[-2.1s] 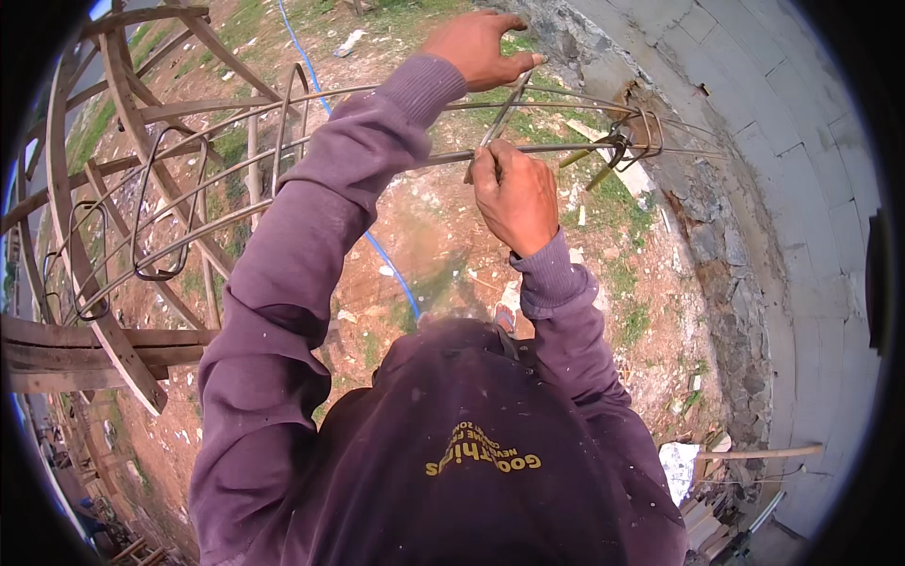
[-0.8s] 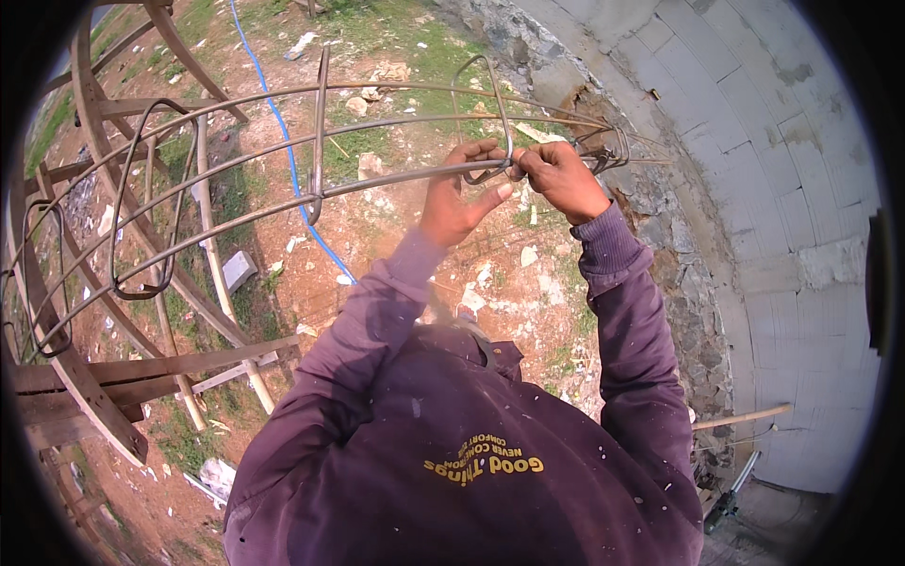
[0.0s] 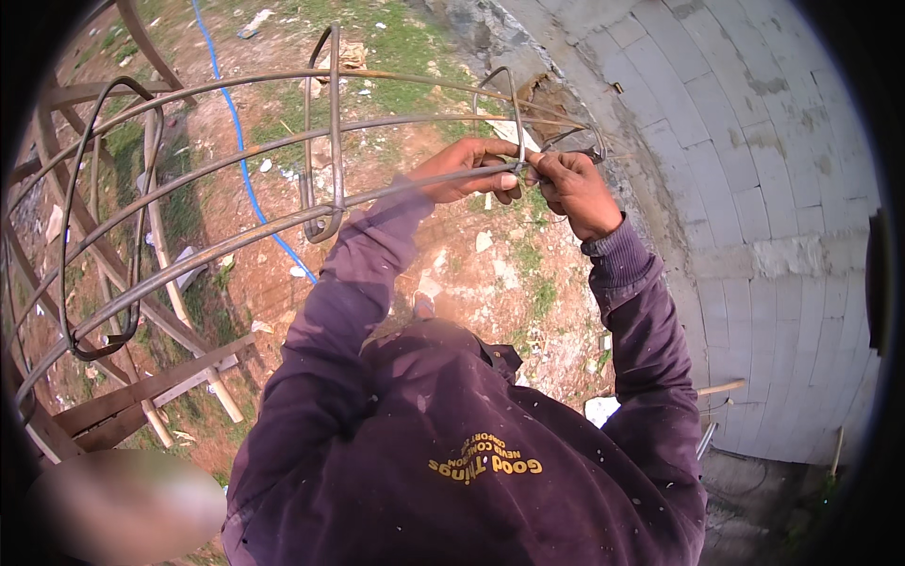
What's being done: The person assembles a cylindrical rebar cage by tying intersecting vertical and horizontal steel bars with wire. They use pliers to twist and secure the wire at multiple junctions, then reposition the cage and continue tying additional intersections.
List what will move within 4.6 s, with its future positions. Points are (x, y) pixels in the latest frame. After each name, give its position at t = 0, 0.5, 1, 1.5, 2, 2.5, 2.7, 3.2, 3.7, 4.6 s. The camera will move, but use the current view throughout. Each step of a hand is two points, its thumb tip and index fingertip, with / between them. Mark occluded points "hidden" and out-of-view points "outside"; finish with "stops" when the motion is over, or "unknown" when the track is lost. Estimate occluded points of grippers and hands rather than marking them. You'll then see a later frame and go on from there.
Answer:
pliers with yellow-green handles: (583, 156) (583, 156) (583, 156) (583, 156) (583, 156) (588, 150) (692, 133) (598, 187) (589, 163) (543, 201)
rectangular steel stirrup: (499, 125) (496, 117) (494, 111) (493, 112) (505, 117) (480, 103) (488, 100) (480, 103) (487, 99) (475, 99)
thin tie wire: (523, 170) (523, 167) (517, 162) (512, 169) (528, 158) (528, 158) (528, 158) (528, 158) (539, 154) (513, 166)
left hand: (521, 183)/(535, 162) (512, 185)/(516, 165) (506, 182)/(510, 158) (500, 186)/(512, 148) (489, 183)/(517, 142) (500, 175)/(500, 132) (509, 175)/(507, 132) (513, 175)/(511, 136) (524, 176)/(520, 129) (507, 176)/(511, 136)
right hand: (537, 158)/(529, 184) (533, 171)/(539, 158) (525, 178)/(529, 160) (516, 169)/(518, 188) (601, 146)/(619, 144) (594, 140)/(598, 137) (720, 135)/(714, 122) (606, 209)/(563, 158) (632, 181)/(574, 150) (543, 215)/(552, 212)

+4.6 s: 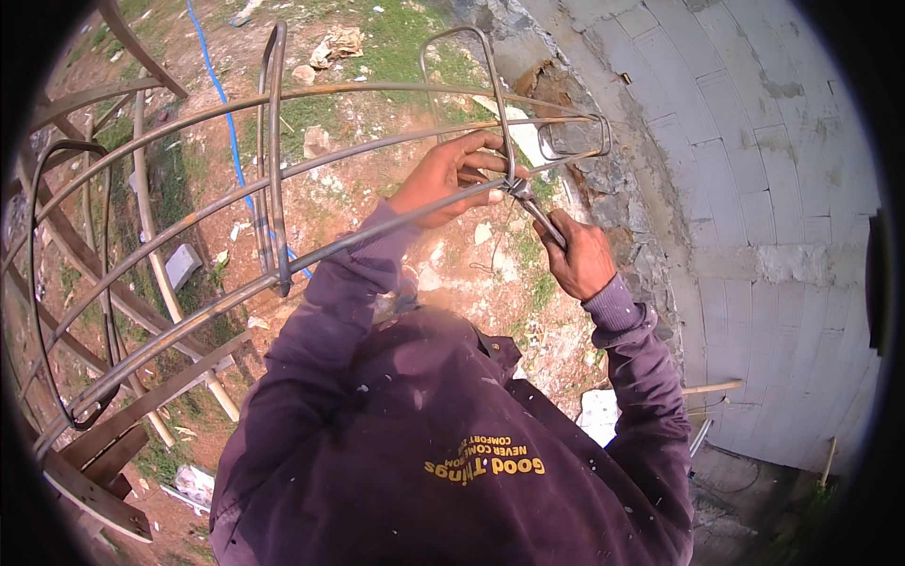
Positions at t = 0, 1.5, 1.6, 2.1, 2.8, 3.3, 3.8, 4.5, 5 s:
pliers with yellow-green handles: (544, 224) (540, 267) (559, 263) (593, 165) (552, 252) (551, 267) (536, 266) (539, 269) (540, 254)
rectangular steel stirrup: (470, 108) (470, 119) (475, 127) (471, 116) (463, 106) (466, 116) (463, 121) (462, 114) (458, 113)
thin tie wire: (512, 187) (508, 201) (511, 208) (524, 184) (510, 189) (510, 199) (496, 199) stops
left hand: (505, 198)/(510, 150) (501, 208)/(507, 159) (502, 216)/(510, 168) (508, 197)/(513, 140) (499, 197)/(512, 142) (502, 208)/(512, 151) (491, 211)/(501, 153) (492, 203)/(508, 145) (490, 203)/(505, 140)
right hand: (544, 236)/(554, 232) (545, 262)/(545, 273) (553, 297)/(561, 271) (626, 152)/(598, 123) (557, 254)/(538, 265) (544, 301)/(549, 284) (543, 268)/(541, 288) (555, 259)/(532, 302) (542, 289)/(551, 262)

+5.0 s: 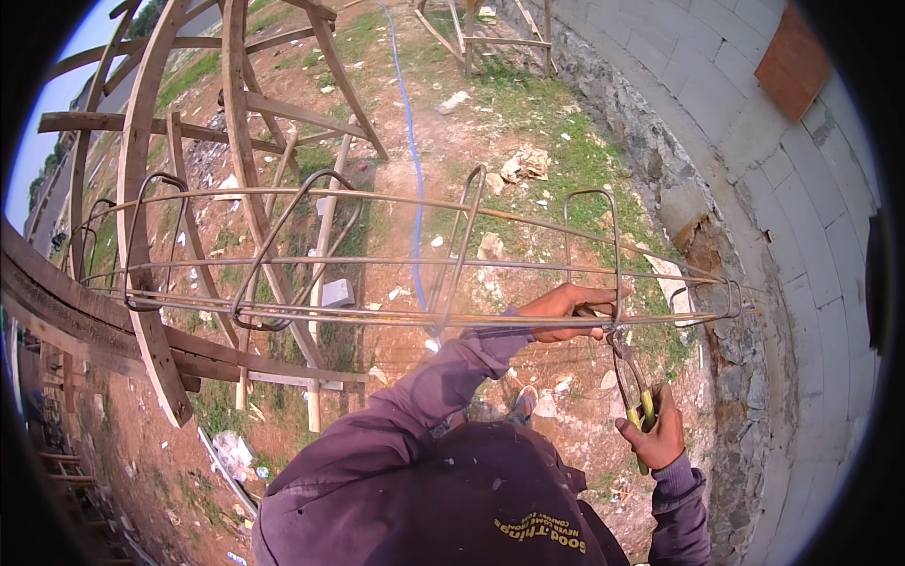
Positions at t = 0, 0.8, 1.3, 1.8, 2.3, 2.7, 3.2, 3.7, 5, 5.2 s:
pliers with yellow-green handles: (632, 392) (647, 364) (652, 366) (607, 396) (627, 435) (746, 360) (629, 319) (638, 322) stops
left hand: (603, 338)/(628, 288) (605, 336)/(627, 289) (610, 330)/(630, 284) (595, 328)/(595, 290) (618, 426)/(620, 417) (499, 413)/(506, 411) (529, 415)/(528, 407) (597, 410)/(597, 411) (663, 316)/(646, 259) (653, 316)/(634, 258)
right hand: (624, 423)/(640, 403) (652, 398)/(665, 391) (650, 401)/(673, 370) (600, 409)/(580, 420) (622, 448)/(610, 436) (724, 380)/(694, 347) (608, 321)/(616, 299) (599, 397)/(594, 390) (724, 304)/(721, 300) (709, 308)/(708, 301)

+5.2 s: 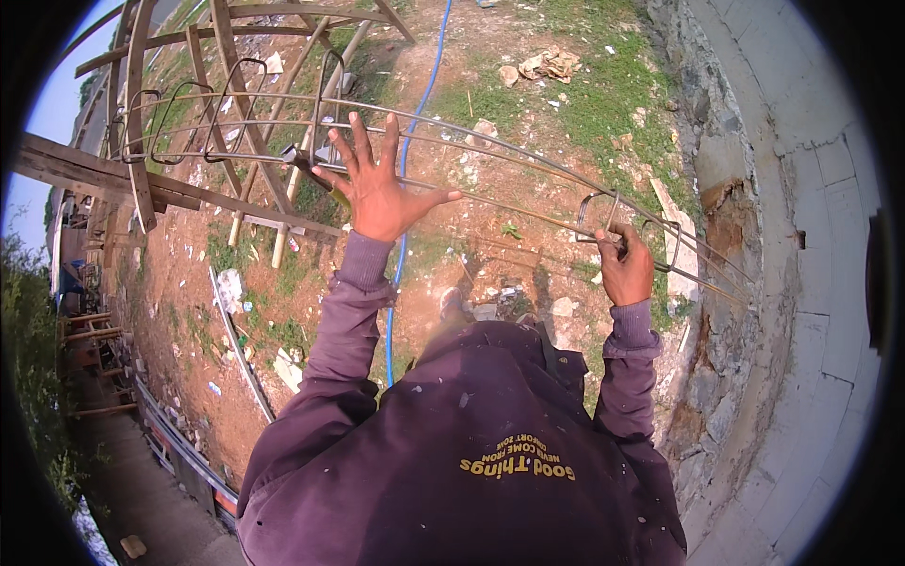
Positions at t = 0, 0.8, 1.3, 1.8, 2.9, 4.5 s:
rectangular steel stirrup: (598, 216) (504, 156) (526, 160) (466, 135) (489, 163) (485, 187)
left hand: (455, 195)/(394, 115) (448, 188)/(441, 180) (447, 206)/(442, 191) (456, 198)/(444, 195) (456, 201)/(439, 196) (474, 226)/(443, 216)
right hand: (600, 233)/(612, 227) (464, 223)/(470, 214) (455, 218)/(452, 203) (453, 225)/(457, 206) (449, 221)/(437, 217) (487, 226)/(514, 241)

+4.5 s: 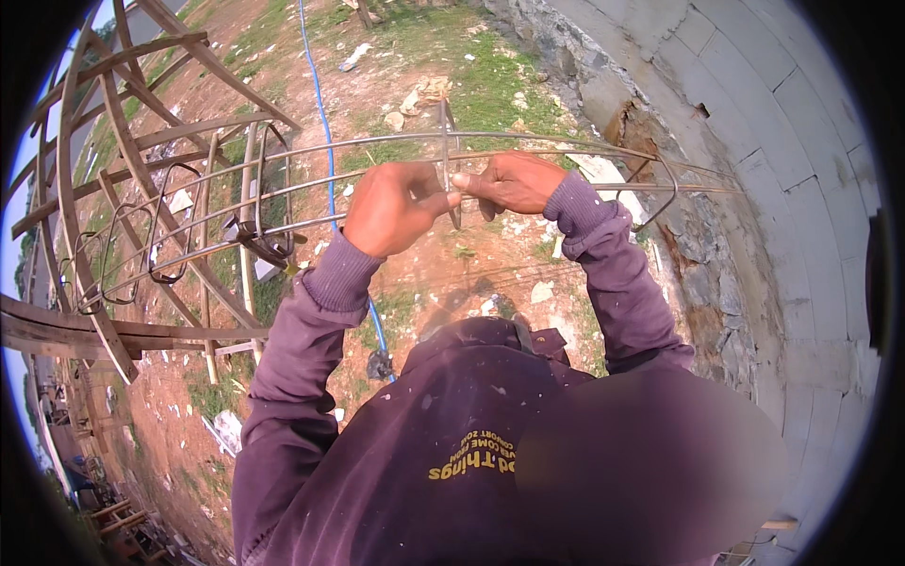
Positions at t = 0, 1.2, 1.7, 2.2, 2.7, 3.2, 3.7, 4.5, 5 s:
rectangular steel stirrup: (450, 163) (447, 154) (450, 153) (472, 173) (455, 186) (465, 180) (466, 169) (392, 178) (346, 195)
left hand: (455, 196)/(426, 201) (458, 184)/(434, 188) (460, 175)/(435, 184) (450, 188)/(433, 192) (440, 236)/(440, 217) (449, 236)/(456, 210) (452, 229)/(462, 218) (464, 219)/(451, 211) (299, 374)/(244, 330)
right hand: (462, 200)/(485, 208) (478, 219)/(471, 195) (471, 206)/(457, 197) (494, 241)/(482, 219) (472, 247)/(462, 231) (480, 233)/(495, 233) (482, 162)/(513, 190) (386, 184)/(378, 153) (340, 217)/(309, 195)

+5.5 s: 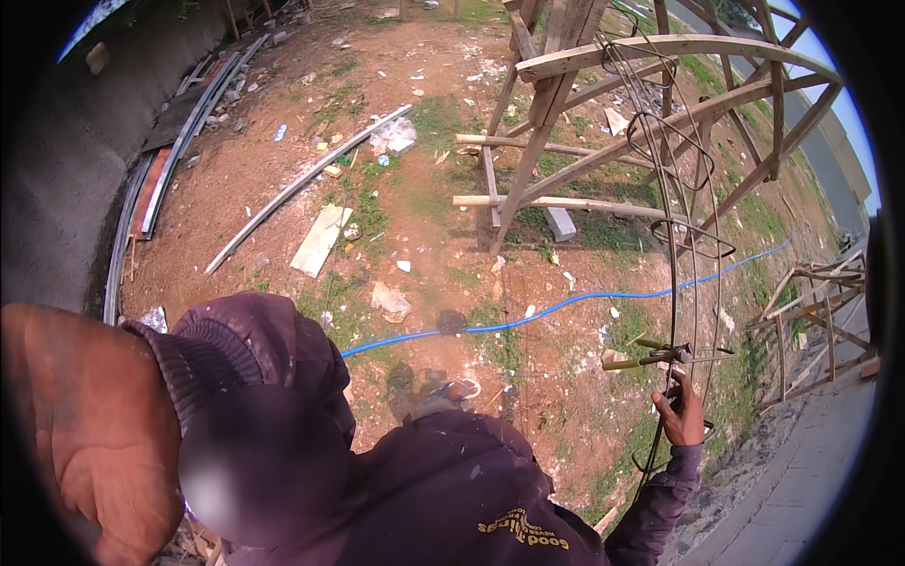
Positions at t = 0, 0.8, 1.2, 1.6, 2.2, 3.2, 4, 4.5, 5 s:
pliers with yellow-green handles: (653, 355) (653, 355) (653, 355) (664, 362) (763, 523) (600, 564) (641, 523) (630, 528) (615, 521)
rectangular steel stirrup: (682, 422) (681, 436) (681, 436) (681, 436) (681, 436) (699, 435) (698, 432) (705, 439) (691, 458)
right hand: (656, 397)/(675, 372) (706, 407)/(724, 380) (693, 390)/(717, 366) (669, 370)/(688, 352) unknown

